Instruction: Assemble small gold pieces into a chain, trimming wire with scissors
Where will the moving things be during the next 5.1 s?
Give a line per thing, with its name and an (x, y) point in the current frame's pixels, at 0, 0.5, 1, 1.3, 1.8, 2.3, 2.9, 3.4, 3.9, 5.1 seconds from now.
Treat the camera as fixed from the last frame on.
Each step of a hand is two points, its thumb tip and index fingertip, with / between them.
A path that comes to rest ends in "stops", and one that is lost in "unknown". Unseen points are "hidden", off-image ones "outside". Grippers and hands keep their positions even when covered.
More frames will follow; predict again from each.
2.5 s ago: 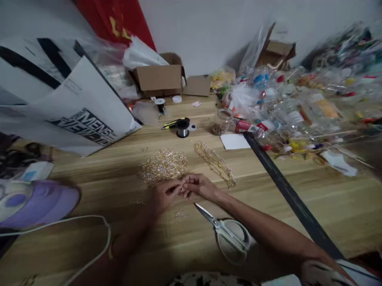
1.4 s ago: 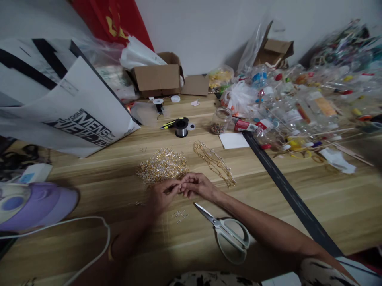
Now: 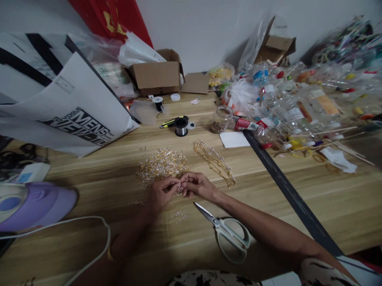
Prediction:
right hand: (180, 185)/(181, 185) (182, 183)/(183, 188) (182, 183)/(183, 186) (183, 182)/(184, 185) (182, 183)/(182, 182) (182, 185)/(182, 188) (185, 186)/(185, 191) (186, 184)/(185, 189) (185, 183)/(184, 187) (184, 190)/(181, 189)

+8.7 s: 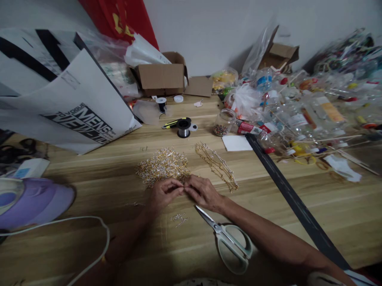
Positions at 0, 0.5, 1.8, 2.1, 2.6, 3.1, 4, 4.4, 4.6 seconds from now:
left hand: (185, 189)/(182, 188) (181, 188)/(182, 188) (182, 188)/(186, 189) (182, 186)/(183, 191) (182, 187)/(183, 192) (182, 188)/(184, 191) (183, 188)/(183, 193) (180, 186)/(180, 193) (177, 184)/(178, 190)

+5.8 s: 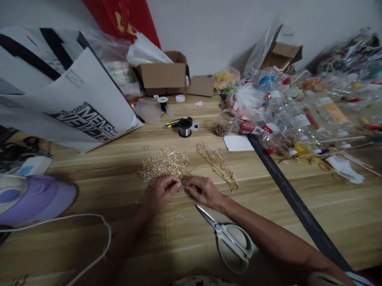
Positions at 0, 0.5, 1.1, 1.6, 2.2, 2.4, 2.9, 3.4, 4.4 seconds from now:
right hand: (187, 188)/(185, 190) (187, 188)/(185, 190) (187, 189)/(186, 191) (186, 189)/(187, 194) (186, 190)/(185, 192) (186, 189)/(186, 191) (186, 190)/(185, 191) (186, 191)/(182, 185) (231, 243)/(214, 220)

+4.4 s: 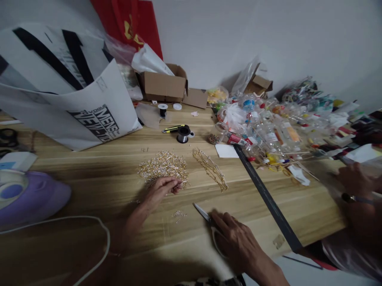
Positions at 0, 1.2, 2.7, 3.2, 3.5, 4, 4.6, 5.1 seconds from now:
white-handled scissors: (213, 225) (199, 210) (197, 208) (198, 205) (198, 205) (198, 206) (198, 210) (201, 202)
left hand: (179, 182)/(182, 183) (180, 183)/(177, 183) (182, 186)/(181, 185) stops
right hand: (223, 232)/(209, 214) (208, 218)/(191, 206) (207, 212)/(188, 206) (205, 207)/(189, 206) (204, 206)/(189, 206) (201, 208)/(188, 209) (196, 220)/(187, 205) (199, 214)/(194, 194)

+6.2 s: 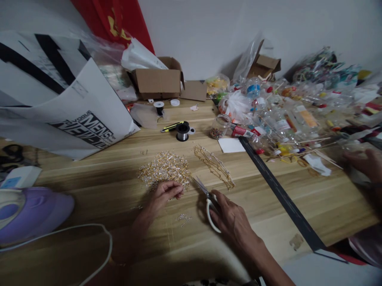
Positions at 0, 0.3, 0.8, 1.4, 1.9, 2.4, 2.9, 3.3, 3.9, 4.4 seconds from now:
right hand: (212, 208)/(209, 194) (215, 207)/(211, 195) (194, 204)/(193, 199) (185, 193)/(183, 193) (186, 193)/(183, 194) (185, 195)/(183, 195) stops

